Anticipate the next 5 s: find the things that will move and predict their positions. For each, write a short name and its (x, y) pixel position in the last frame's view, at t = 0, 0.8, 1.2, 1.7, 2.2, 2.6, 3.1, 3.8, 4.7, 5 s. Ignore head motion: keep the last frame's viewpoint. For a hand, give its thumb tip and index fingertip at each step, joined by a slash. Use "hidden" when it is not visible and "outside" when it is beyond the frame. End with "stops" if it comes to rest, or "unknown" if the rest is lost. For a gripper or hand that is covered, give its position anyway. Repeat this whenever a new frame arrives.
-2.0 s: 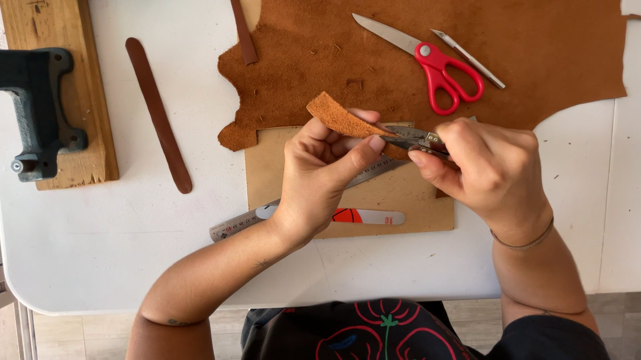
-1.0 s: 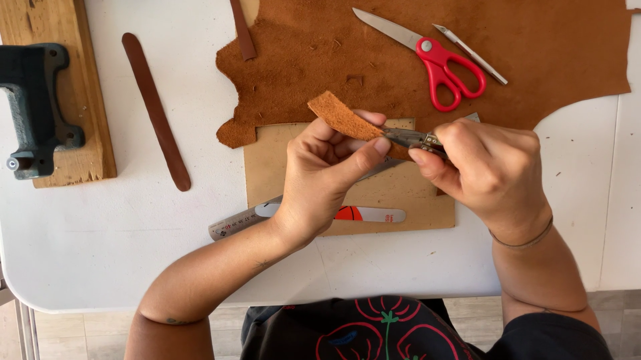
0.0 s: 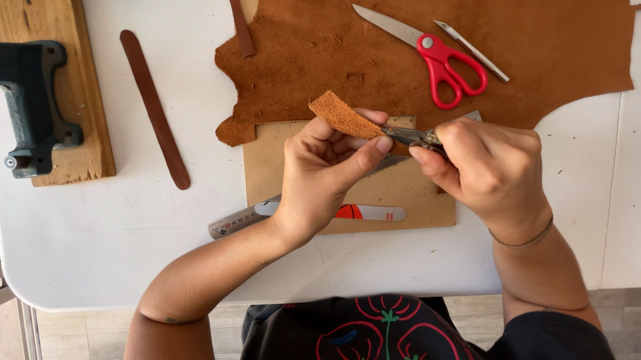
tan suede leather strip: (373, 130) (383, 125) (381, 129) stops
small metal thread snips: (431, 140) (443, 137) (442, 142) (441, 144) (437, 147) (432, 148) (447, 145) (443, 149) (439, 148) (440, 143)
left hand: (383, 146)/(383, 122) (379, 136)/(384, 134) (379, 139)/(387, 130) (381, 143)/(387, 134) (382, 147)/(391, 145) (382, 145)/(387, 147) (381, 145)/(393, 134) (386, 150)/(396, 137) (385, 151)/(400, 137) (385, 151)/(392, 133)
right hand: (421, 146)/(452, 149) (436, 149)/(460, 140) (432, 150)/(463, 147) (433, 153)/(465, 150) (428, 156)/(463, 154) (422, 152)/(457, 158) (437, 157)/(466, 150) (437, 157)/(472, 157) (430, 160)/(462, 154) (427, 157)/(458, 149)

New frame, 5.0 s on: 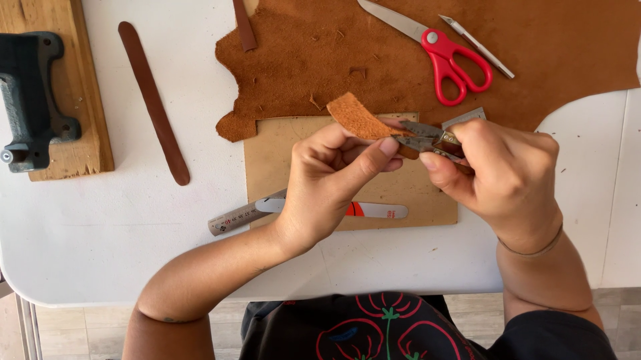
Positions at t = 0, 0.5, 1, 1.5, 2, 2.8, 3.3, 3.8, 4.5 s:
tan suede leather strip: (387, 131) (391, 129) (386, 128) (384, 129) (382, 126) (386, 127) (382, 128) (378, 124) (374, 130)
small metal thread snips: (444, 141) (449, 142) (439, 142) (437, 143) (433, 142) (449, 137) (436, 140) (430, 138) (428, 142)
left hand: (389, 149)/(396, 130) (385, 140)/(399, 138) (381, 140)/(386, 152) (382, 142)/(385, 154) (380, 139)/(388, 146) (377, 136)/(383, 139) (380, 142)/(381, 151) (376, 138)/(373, 149) (382, 147)/(388, 147)
right hand: (431, 155)/(462, 147) (441, 150)/(470, 149) (429, 148)/(457, 147) (425, 150)/(455, 151) (420, 149)/(450, 150) (436, 148)/(467, 145) (424, 147)/(456, 148) (418, 146)/(452, 149) (419, 153)/(447, 152)

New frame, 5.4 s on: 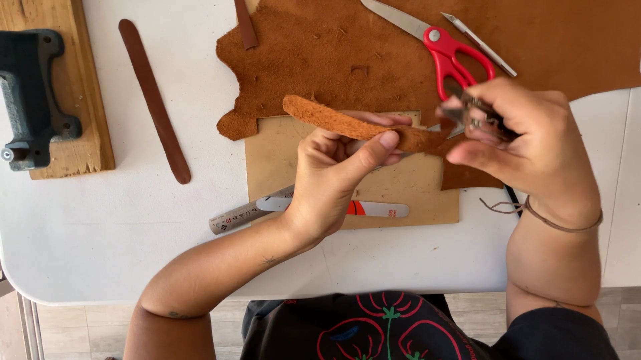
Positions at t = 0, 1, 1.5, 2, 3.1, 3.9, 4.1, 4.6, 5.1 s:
small metal thread snips: (479, 115) (446, 141) (442, 141) (437, 143) (451, 138) (444, 141) (441, 140) stops
left hand: (392, 140)/(398, 131) (388, 146)/(380, 113) (389, 146)/(381, 113) (391, 148)/(385, 112) (382, 138)/(392, 123) (385, 146)/(376, 119) (388, 147)/(379, 122) (382, 143)/(374, 116) (380, 143)/(374, 118)
right hand: (451, 155)/(451, 108) (439, 150)/(468, 141) (430, 153)/(464, 140) (426, 157)/(458, 143) (448, 149)/(475, 140) (436, 155)/(462, 140) (433, 155)/(461, 142) (427, 154)/(456, 140) (428, 150)/(460, 143)

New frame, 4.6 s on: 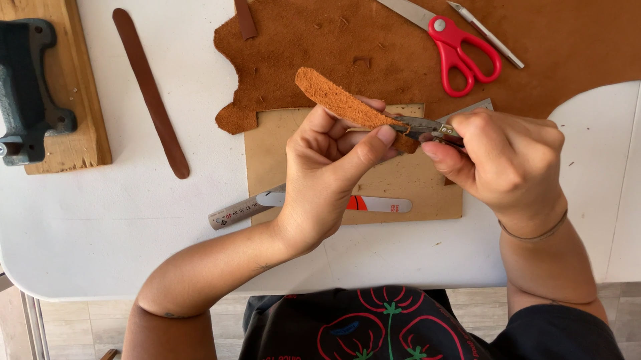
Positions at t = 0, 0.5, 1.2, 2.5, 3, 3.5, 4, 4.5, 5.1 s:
tan suede leather strip: (376, 118) (374, 120) (382, 122) (383, 119) (381, 113) (387, 120) (387, 122) (389, 123) (392, 124)
small metal thread snips: (444, 133) (444, 132) (443, 132) (442, 130) (450, 130) (450, 132) (445, 132) (441, 132) (457, 121)
left hand: (387, 137)/(379, 109) (385, 137)/(379, 111) (394, 140)/(388, 114) (385, 135)/(385, 147) (379, 131)/(389, 112) (382, 135)/(386, 151) (383, 136)/(387, 150) (384, 138)/(393, 142) (384, 135)/(394, 142)
right hand: (433, 148)/(463, 134) (434, 145)/(466, 137) (432, 144)/(465, 138) (433, 147)/(462, 135) (441, 146)/(471, 135) (443, 146)/(472, 135) (435, 147)/(466, 137) (430, 147)/(463, 139) (454, 140)/(471, 118)

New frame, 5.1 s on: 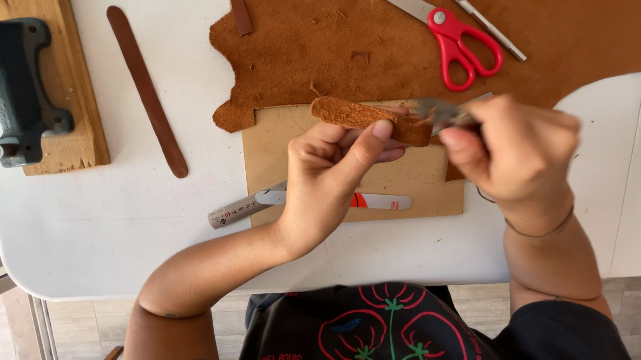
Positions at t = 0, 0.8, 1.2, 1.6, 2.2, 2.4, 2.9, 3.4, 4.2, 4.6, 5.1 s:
tan suede leather strip: (391, 121) (399, 129) (395, 130) (395, 132) (396, 131) (398, 133) (400, 139) (403, 131) (407, 144) stops
small metal thread snips: (457, 117) (457, 134) (449, 136) (447, 139) (444, 135) (447, 134) (442, 136) (471, 132) (451, 137) (449, 137) (444, 139)
left hand: (382, 132)/(392, 140) (388, 139)/(397, 129) (385, 139)/(395, 140) (387, 142)/(398, 141) (387, 141)/(397, 140) (389, 143)/(400, 135) (390, 141)/(400, 143) (384, 130)/(402, 120) (393, 139)/(408, 126) (392, 139)/(408, 125) (395, 141)/(412, 136)
right hand: (454, 137)/(471, 114) (447, 147)/(480, 142) (437, 148)/(471, 143) (435, 152)/(468, 147) (430, 151)/(465, 142) (431, 151)/(466, 140) (428, 147)/(461, 143) (457, 144)/(492, 139) (440, 150)/(476, 141) (438, 150)/(475, 145) (435, 154)/(469, 145)

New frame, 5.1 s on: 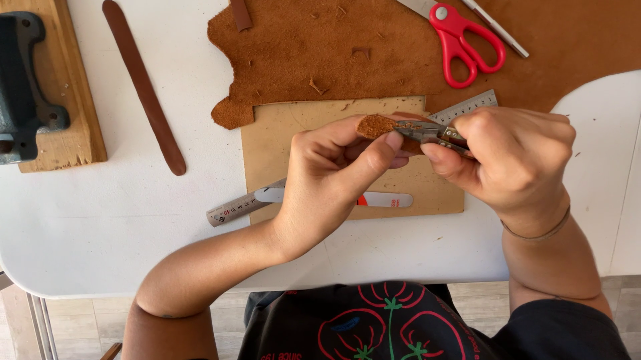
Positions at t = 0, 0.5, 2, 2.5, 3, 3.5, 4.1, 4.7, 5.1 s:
tan suede leather strip: (409, 144) (410, 144) (420, 95) (381, 98) (395, 126) (388, 31) (416, 32) (385, 112) hidden
small metal thread snips: (446, 136) (447, 136) (511, 117) (455, 98) (446, 67) stops
left hand: (396, 139)/(414, 133) (397, 140)/(415, 129) (345, 89)/(376, 73) (355, 72)/(343, 87) (429, 81)/(434, 79) outside outside/(416, 7) (425, 62)/(413, 61) (375, 128)/(376, 126)
right hand: (437, 152)/(471, 142) (436, 151)/(470, 143) (422, 116)/(489, 119) (412, 107)/(438, 104) (406, 108)/(372, 132) (408, 107)/(396, 134) (396, 57)/(371, 83) (537, 170)/(389, 79) (455, 135)/(369, 91)

